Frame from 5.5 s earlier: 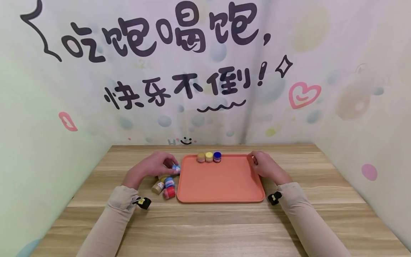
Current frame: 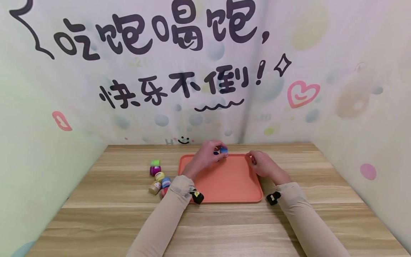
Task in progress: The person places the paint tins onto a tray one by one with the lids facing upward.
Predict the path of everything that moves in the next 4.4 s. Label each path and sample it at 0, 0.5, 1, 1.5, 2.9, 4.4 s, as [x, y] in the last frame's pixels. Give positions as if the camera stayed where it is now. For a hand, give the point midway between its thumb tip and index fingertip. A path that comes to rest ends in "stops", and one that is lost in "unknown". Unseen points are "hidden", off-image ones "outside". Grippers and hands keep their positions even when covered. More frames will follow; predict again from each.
left hand: [227, 152] [227, 153] [226, 154] [227, 154] [213, 143] [179, 155]

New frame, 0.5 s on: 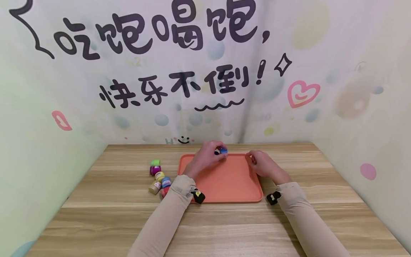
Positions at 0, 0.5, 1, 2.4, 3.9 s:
left hand: [227, 153] [226, 153] [227, 154] [213, 143] [179, 155]

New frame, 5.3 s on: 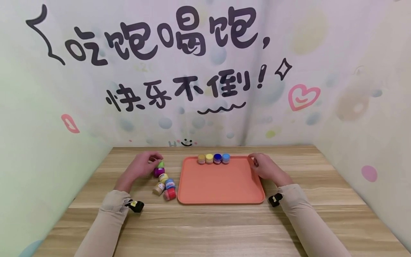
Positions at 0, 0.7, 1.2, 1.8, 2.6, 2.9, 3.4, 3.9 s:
light green paint tin: [161, 165] [161, 164] [166, 164] [169, 164] [170, 164] [170, 163] [172, 161] [180, 157]
left hand: [162, 160] [164, 161] [169, 162] [172, 163] [173, 163] [173, 163] [175, 159] [184, 156]

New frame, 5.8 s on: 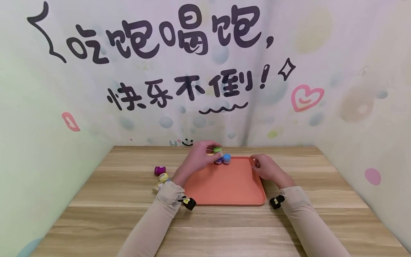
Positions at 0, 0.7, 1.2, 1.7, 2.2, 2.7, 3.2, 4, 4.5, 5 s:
light green paint tin: [218, 152] [226, 153] [229, 153] [231, 153] [236, 156] [236, 156] stops
left hand: [221, 151] [229, 154] [233, 153] [234, 154] [239, 156] [239, 157] [237, 159] [236, 156] [234, 157] [224, 157]

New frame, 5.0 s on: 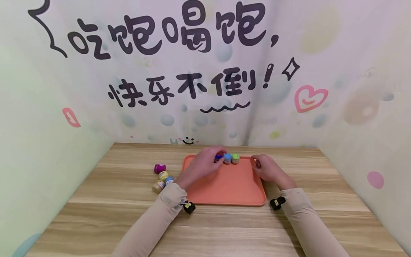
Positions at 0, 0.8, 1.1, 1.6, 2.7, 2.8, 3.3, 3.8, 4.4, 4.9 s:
purple paint tin: [160, 168] [160, 168] [160, 168] hidden [157, 164] [159, 164] [162, 162] [166, 161] [170, 162] [174, 161]
left hand: [225, 157] [204, 161] [194, 160] [184, 163] [163, 165] [165, 166] [169, 165] [173, 163] [177, 163] [179, 163]

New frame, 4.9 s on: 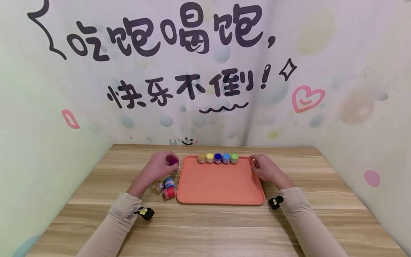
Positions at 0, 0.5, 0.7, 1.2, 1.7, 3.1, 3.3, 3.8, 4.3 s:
purple paint tin: [173, 161] [179, 161] [182, 161] [189, 161] [194, 163] [202, 165] stops
left hand: [178, 163] [183, 161] [186, 161] [192, 162] [197, 164] [203, 165] [204, 165] [204, 163] [200, 160]

